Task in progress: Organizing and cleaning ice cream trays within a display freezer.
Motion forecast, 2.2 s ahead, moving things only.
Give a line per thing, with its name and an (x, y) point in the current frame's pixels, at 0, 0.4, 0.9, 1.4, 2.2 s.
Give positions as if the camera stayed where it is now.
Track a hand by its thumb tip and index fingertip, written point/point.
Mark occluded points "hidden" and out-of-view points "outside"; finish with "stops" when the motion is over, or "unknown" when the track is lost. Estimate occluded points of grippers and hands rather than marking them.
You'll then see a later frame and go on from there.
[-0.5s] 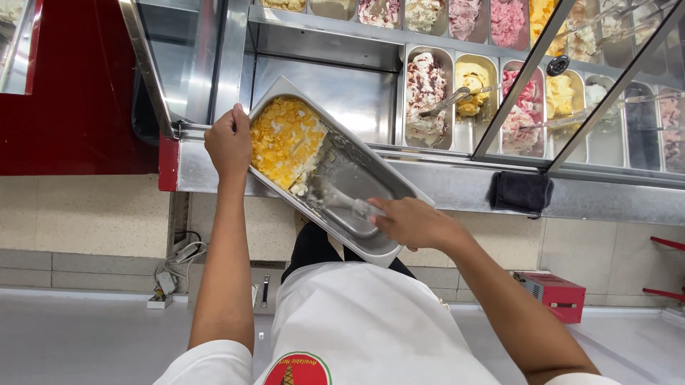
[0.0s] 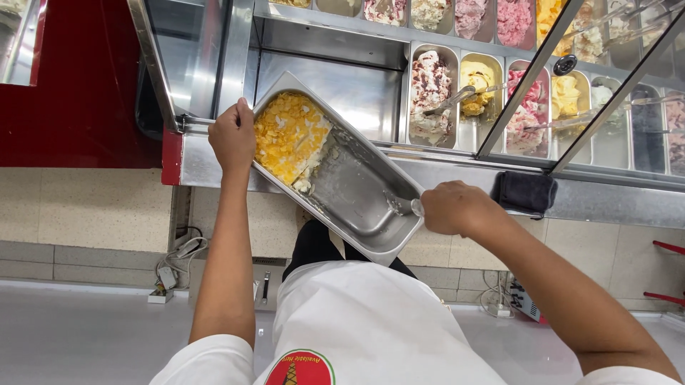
metal ice cream scoop with clear handle: (405, 205) (375, 184) (360, 208) (357, 209) (331, 209)
right hand: (432, 214)/(434, 211) (406, 204)/(405, 191) (396, 224)/(390, 210) (380, 221)/(375, 207) (318, 194)/(320, 201)

